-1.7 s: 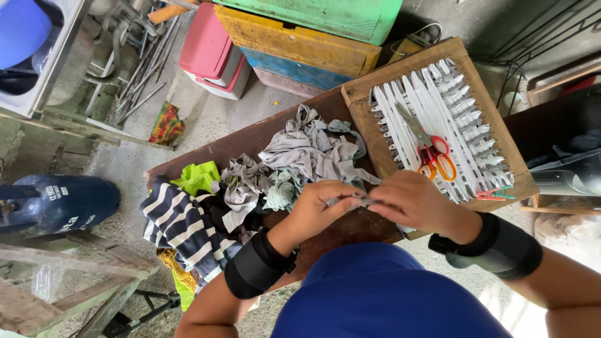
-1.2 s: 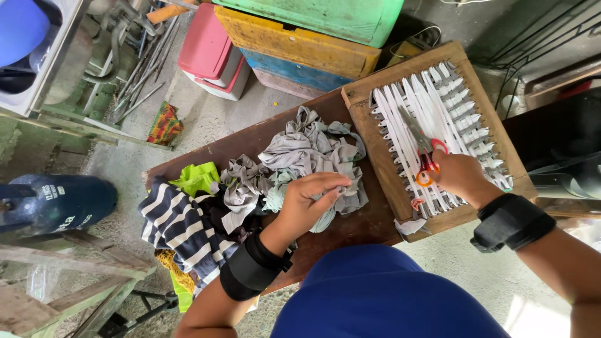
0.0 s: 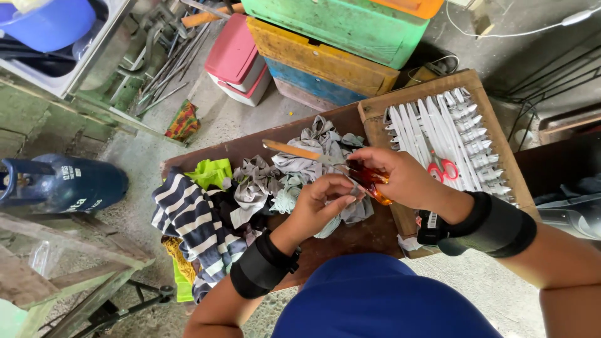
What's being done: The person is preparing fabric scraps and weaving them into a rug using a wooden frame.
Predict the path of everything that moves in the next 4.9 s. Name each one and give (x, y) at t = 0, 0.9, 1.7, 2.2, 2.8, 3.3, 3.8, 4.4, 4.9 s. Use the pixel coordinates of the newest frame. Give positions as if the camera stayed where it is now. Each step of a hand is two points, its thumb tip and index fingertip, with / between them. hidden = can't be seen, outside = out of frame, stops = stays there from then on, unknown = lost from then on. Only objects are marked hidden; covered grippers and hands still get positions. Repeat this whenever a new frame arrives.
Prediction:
orange-handled scissors: (346, 169) (401, 191) (383, 199) (380, 204) (375, 189) (367, 181) (354, 175) (354, 165) (346, 174)
narrow grey fabric strip: (351, 191) (329, 198) (324, 204) (329, 211) (273, 188) (304, 182) (343, 181) (345, 189) (343, 188)
left hand: (349, 199)/(349, 190) (325, 206)/(333, 187) (329, 214)/(338, 192) (331, 222)/(343, 199) (257, 185)/(242, 167) (299, 192)/(294, 173) (338, 189)/(345, 182) (341, 199)/(344, 209) (336, 192)/(340, 203)
right hand: (366, 186)/(351, 158) (421, 211)/(396, 183) (405, 219)/(378, 194) (403, 224)/(377, 200) (392, 213)/(378, 185) (375, 207)/(364, 170) (360, 194)/(355, 160) (359, 185)/(356, 154) (352, 192)/(347, 161)

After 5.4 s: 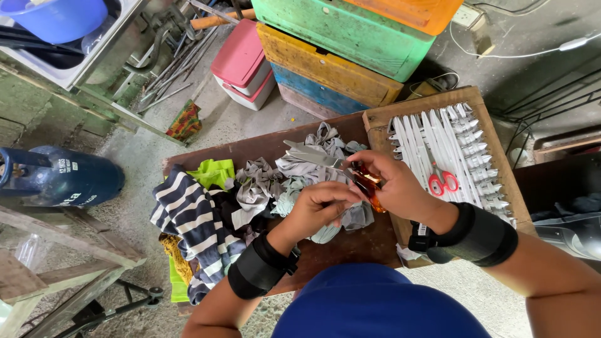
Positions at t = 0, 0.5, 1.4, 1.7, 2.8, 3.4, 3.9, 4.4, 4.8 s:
orange-handled scissors: (347, 169) (401, 192) (391, 201) (381, 205) (386, 194) (455, 169) (451, 179) (445, 169) (445, 170)
narrow grey fabric strip: (353, 191) (329, 183) (331, 192) (330, 193) (317, 182) (281, 189) hidden hidden hidden
ball of wound grey fabric: (286, 245) (286, 245) (286, 245) (286, 245) (286, 245) (286, 245) (287, 245) (288, 245) (311, 216)
left hand: (348, 205)/(356, 198) (323, 198)/(327, 175) (330, 203)/(336, 180) (332, 203)/(338, 183) (314, 194)/(318, 176) (260, 184)/(264, 173) (316, 223)/(326, 190) (288, 256)/(291, 235) (309, 238)/(313, 200)
right hand: (354, 189)/(353, 159) (414, 215)/(403, 183) (402, 225)/(388, 191) (396, 233)/(376, 201) (396, 228)/(385, 195) (456, 195)/(471, 179) (463, 202)/(471, 177) (456, 193)/(464, 174) (382, 210)/(365, 178)

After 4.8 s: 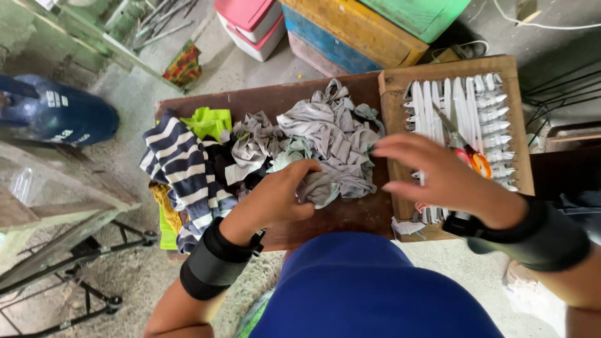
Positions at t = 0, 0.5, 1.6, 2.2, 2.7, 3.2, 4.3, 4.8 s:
ball of wound grey fabric: (312, 186) (322, 166) (336, 141) (349, 155) (347, 140) (330, 117) (364, 183) (336, 130)
left hand: (308, 209)/(316, 169) (333, 191)/(327, 141) (331, 139)/(335, 116) (332, 165)/(342, 123) (339, 158)/(335, 114) (324, 138)/(313, 96) (341, 198)/(353, 156) (331, 150)/(325, 118)
right hand: (389, 188)/(376, 152) (352, 159)/(341, 144) (353, 148)/(358, 136) (353, 139)/(355, 139) (367, 143)/(370, 131) (353, 167)/(356, 162) (360, 140)/(360, 139) (356, 164)/(356, 155)

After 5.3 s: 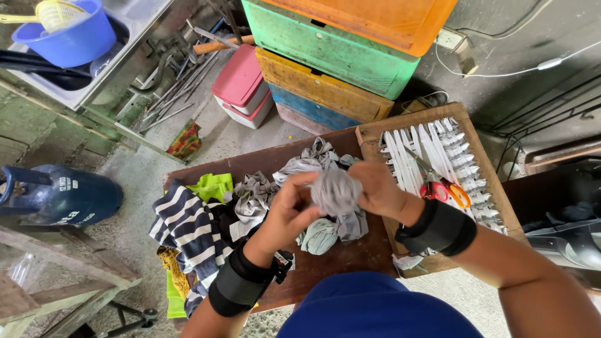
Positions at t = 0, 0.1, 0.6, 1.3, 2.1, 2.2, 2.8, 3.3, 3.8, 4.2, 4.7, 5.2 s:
ball of wound grey fabric: (335, 192) (324, 166) (347, 198) (322, 173) (302, 169) (316, 189) (308, 166) (316, 158) (343, 214) (314, 199) (296, 229) (289, 244)
left hand: (326, 212)/(322, 178) (321, 190)/(310, 159) (331, 214)/(334, 182) (317, 191)/(310, 157) (297, 191)/(286, 160) (306, 201)/(302, 168) (299, 184)/(294, 153) (310, 181)/(300, 149) (324, 227)/(332, 193) (306, 219)/(299, 181) (294, 235)/(283, 219) (293, 231)/(279, 241)
right hand: (339, 191)/(340, 182) (336, 199)/(335, 190) (348, 179)/(347, 173) (341, 192)/(345, 191) (335, 213)/(338, 206) (337, 198)/(339, 191) (342, 208)/(346, 202) (334, 203)/(338, 196) (346, 193)/(344, 185) (327, 224)/(325, 219) (333, 231)/(340, 226) (332, 236)/(339, 232)

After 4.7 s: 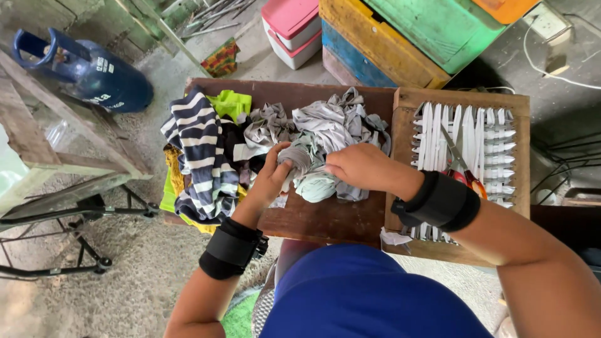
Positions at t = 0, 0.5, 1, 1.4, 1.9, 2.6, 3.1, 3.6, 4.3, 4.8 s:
ball of wound grey fabric: (295, 160) (287, 177) hidden hidden hidden hidden hidden hidden hidden hidden
grey fabric scrap: hidden hidden hidden (370, 147) (370, 137) (387, 123) (453, 143) (386, 160) (350, 146) (344, 130)
left hand: (292, 166)/(287, 148) (294, 166)/(278, 172) (323, 185)/(332, 147) (312, 139)/(308, 143) (310, 148)/(302, 149) (341, 163)/(346, 135) (361, 165)/(365, 162) (376, 159)/(378, 157) (325, 160)/(325, 138) (331, 150)/(330, 118)
right hand: (328, 172)/(338, 171) (328, 181)/(335, 180) (322, 177)/(326, 176) (383, 144)/(385, 147) (380, 143)/(373, 138) (405, 126)/(394, 109) (510, 123)/(519, 97) (396, 171)/(406, 161) (365, 161)/(375, 134) (354, 148)/(352, 131)

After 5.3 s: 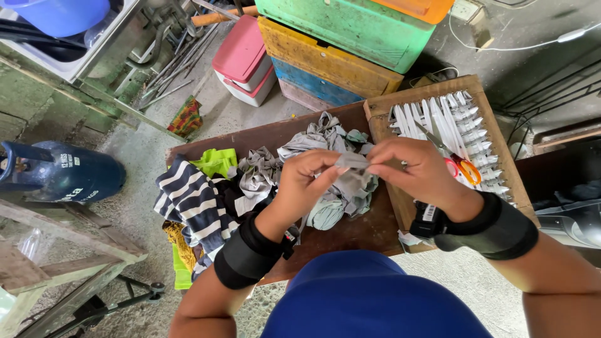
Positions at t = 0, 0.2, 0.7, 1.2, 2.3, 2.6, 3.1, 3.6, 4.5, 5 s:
orange-handled scissors: (449, 155) (449, 155) (449, 155) (449, 155) (444, 153) (446, 155) (452, 173) (406, 181) (400, 180) (395, 182)
grey fabric scrap: (353, 166) (362, 173) (366, 172) (354, 170) (352, 184) (345, 180) (332, 172) (329, 170) (331, 172) (330, 176)
left hand: (344, 170)/(345, 164) (332, 168)/(337, 169) (354, 174)/(368, 173) (358, 174)/(361, 147) (350, 175)/(357, 176) (348, 178)/(356, 172) (337, 177)/(339, 160) (328, 170)/(329, 154) (333, 177)/(338, 156) (332, 181)/(335, 160)
right hand: (371, 175)/(375, 168) (395, 160)/(391, 160) (378, 154)/(376, 147) (374, 170)/(369, 160) (441, 171)/(447, 168) (442, 182)/(458, 181) (470, 196)/(464, 159) (436, 215)/(410, 172) (427, 211)/(403, 171) (416, 216)/(399, 175)

